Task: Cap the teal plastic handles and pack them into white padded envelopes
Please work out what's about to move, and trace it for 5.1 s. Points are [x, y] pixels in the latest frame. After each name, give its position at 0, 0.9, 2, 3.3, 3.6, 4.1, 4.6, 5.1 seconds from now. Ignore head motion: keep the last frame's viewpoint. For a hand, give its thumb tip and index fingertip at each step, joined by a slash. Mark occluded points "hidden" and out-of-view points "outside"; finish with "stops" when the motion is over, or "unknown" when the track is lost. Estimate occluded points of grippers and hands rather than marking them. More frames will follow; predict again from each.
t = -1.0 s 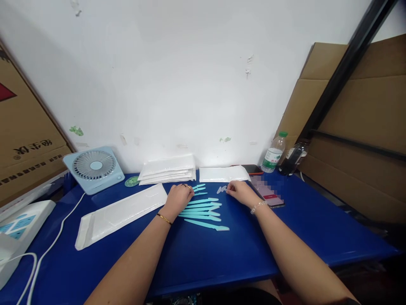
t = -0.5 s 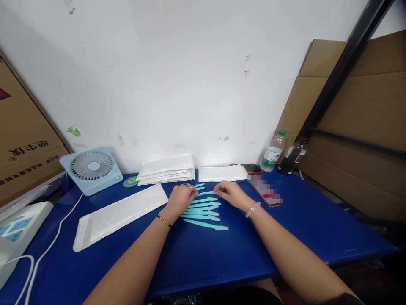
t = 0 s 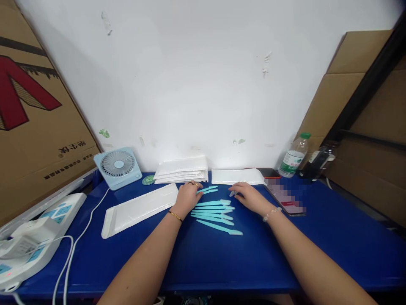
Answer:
teal plastic handle: [208, 191] [215, 190] [213, 187] [215, 197] [215, 197] hidden hidden hidden
teal plastic handle: [207, 188] [207, 188] hidden [210, 190] [210, 192] [214, 194] hidden hidden
clear plastic cap: hidden [240, 200] [240, 200] [238, 199] [235, 197] [229, 191] hidden hidden
left hand: [204, 193]/[204, 189] [208, 193]/[207, 195] [209, 191]/[206, 193] [206, 194]/[204, 192] [202, 196]/[200, 197] [205, 195]/[204, 197] [212, 208]/[210, 198] [214, 217]/[213, 213]
right hand: [236, 195]/[229, 194] [237, 186]/[235, 184] [235, 184]/[235, 183] [238, 199]/[238, 196] [239, 198]/[238, 199] [232, 191]/[229, 192] [228, 198]/[224, 194] [224, 218]/[220, 212]

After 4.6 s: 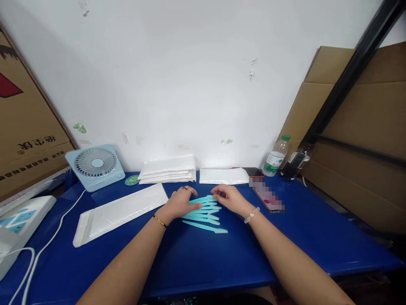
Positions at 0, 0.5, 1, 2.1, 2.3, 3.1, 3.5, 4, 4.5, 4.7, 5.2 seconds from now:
white padded envelope: [120, 213] [120, 213] [122, 211] [191, 189] [193, 201] [191, 197] [189, 183] [186, 185] [194, 248] [194, 244] [191, 238]
bunch of teal plastic handles: [203, 211] [202, 212] [198, 212] [224, 179] [220, 182] [216, 192] [202, 174] hidden hidden hidden hidden
left hand: [198, 208]/[197, 198] [200, 218]/[199, 213] [151, 201]/[144, 188] [187, 192]/[166, 158] [195, 219]/[200, 181] [191, 207]/[197, 190] [193, 194]/[193, 176] [193, 196]/[194, 173] [181, 244]/[207, 202] [186, 235]/[201, 208] [186, 223]/[196, 212]
right hand: [214, 198]/[211, 194] [210, 218]/[207, 212] [213, 215]/[208, 212] [216, 191]/[224, 192] [215, 196]/[220, 195] [227, 190]/[223, 190] [202, 162]/[197, 165] [206, 166]/[192, 163] [221, 263]/[217, 262] [215, 256]/[210, 251] [208, 267]/[201, 256]

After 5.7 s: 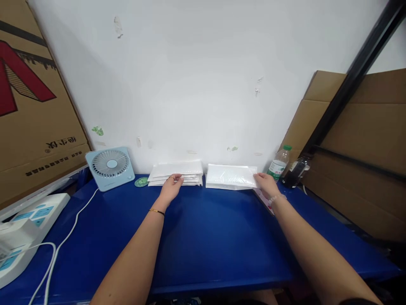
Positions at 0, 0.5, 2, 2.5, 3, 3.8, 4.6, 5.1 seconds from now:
white padded envelope: [221, 201] [234, 178] stops
white padded envelope: [176, 169] [177, 171] [201, 180] [222, 172] [176, 170] [166, 152] [150, 209] [150, 212]
left hand: [184, 179]/[183, 177] [185, 181]/[184, 182] [186, 158]/[179, 149] [204, 146]/[194, 137] [156, 141]/[151, 136] [154, 111]/[150, 102] [190, 219]/[191, 187] [202, 214]/[201, 212]

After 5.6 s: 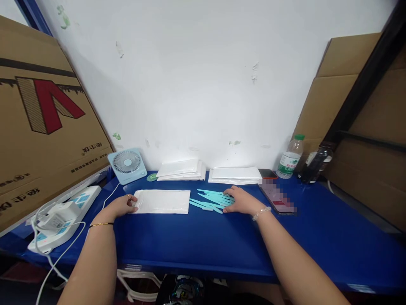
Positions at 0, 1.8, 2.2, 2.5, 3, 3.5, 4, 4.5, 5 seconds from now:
white padded envelope: [161, 202] [157, 158] [162, 198] [158, 199] stops
left hand: [135, 210]/[135, 203] [163, 176]/[165, 173] [153, 212]/[159, 197] [186, 193]/[187, 183] [214, 181]/[215, 186] [212, 187]/[213, 184] [211, 186]/[210, 188] [211, 185]/[210, 186] [216, 190]/[214, 192]
right hand: [224, 213]/[223, 195] [223, 187]/[220, 183] [211, 201]/[210, 199] [217, 193]/[216, 196] [229, 179]/[228, 180] [228, 189]/[229, 191] [233, 186]/[233, 188] [238, 189]/[238, 189] [233, 194]/[234, 195]

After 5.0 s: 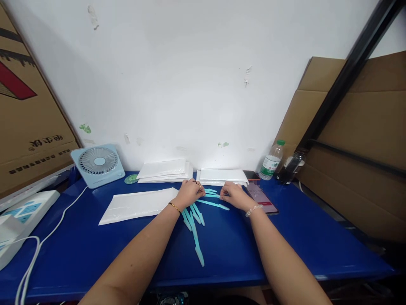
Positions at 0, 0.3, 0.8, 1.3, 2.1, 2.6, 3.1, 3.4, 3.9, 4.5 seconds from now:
teal plastic handle: [214, 204] [214, 204] [214, 195] [208, 194] hidden hidden hidden hidden hidden hidden
teal plastic handle: [197, 243] [197, 243] [197, 243] [197, 243] [197, 243] [197, 243] [215, 206] [208, 195] hidden hidden
teal plastic handle: hidden hidden hidden hidden hidden [188, 223] [188, 223] [188, 223] [195, 226] [208, 193]
left hand: [205, 193]/[203, 195] [200, 188]/[200, 188] [203, 193]/[201, 195] [197, 208]/[196, 207] [195, 213]/[194, 209] [200, 196]/[202, 190] [202, 205]/[201, 204] [199, 194]/[198, 194] [189, 220]/[191, 215] [202, 193]/[200, 194]
right hand: [222, 197]/[223, 198] [225, 196]/[228, 195] [225, 198]/[227, 199] [220, 197]/[221, 199] [216, 196]/[216, 198] [223, 190]/[224, 192] [213, 201]/[214, 204] [219, 200]/[222, 205] [222, 190]/[221, 191] [220, 197]/[220, 200]

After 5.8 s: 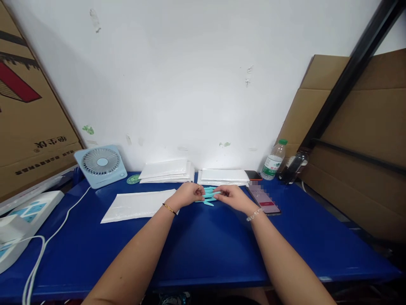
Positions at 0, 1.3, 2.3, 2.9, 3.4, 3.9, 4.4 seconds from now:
teal plastic handle: hidden [204, 190] [204, 191] [205, 191] [210, 217] [204, 221] [204, 221]
left hand: [204, 200]/[202, 198] [197, 192]/[195, 193] [197, 193]/[196, 196] [198, 194]/[196, 198] [206, 213]/[204, 214] [199, 198]/[199, 201] [197, 194]/[196, 199]
right hand: [216, 195]/[215, 195] [223, 181]/[222, 184] [219, 186]/[219, 186] [219, 186]/[219, 186] [229, 193]/[230, 195] [232, 193]/[232, 195] [232, 191]/[231, 191]

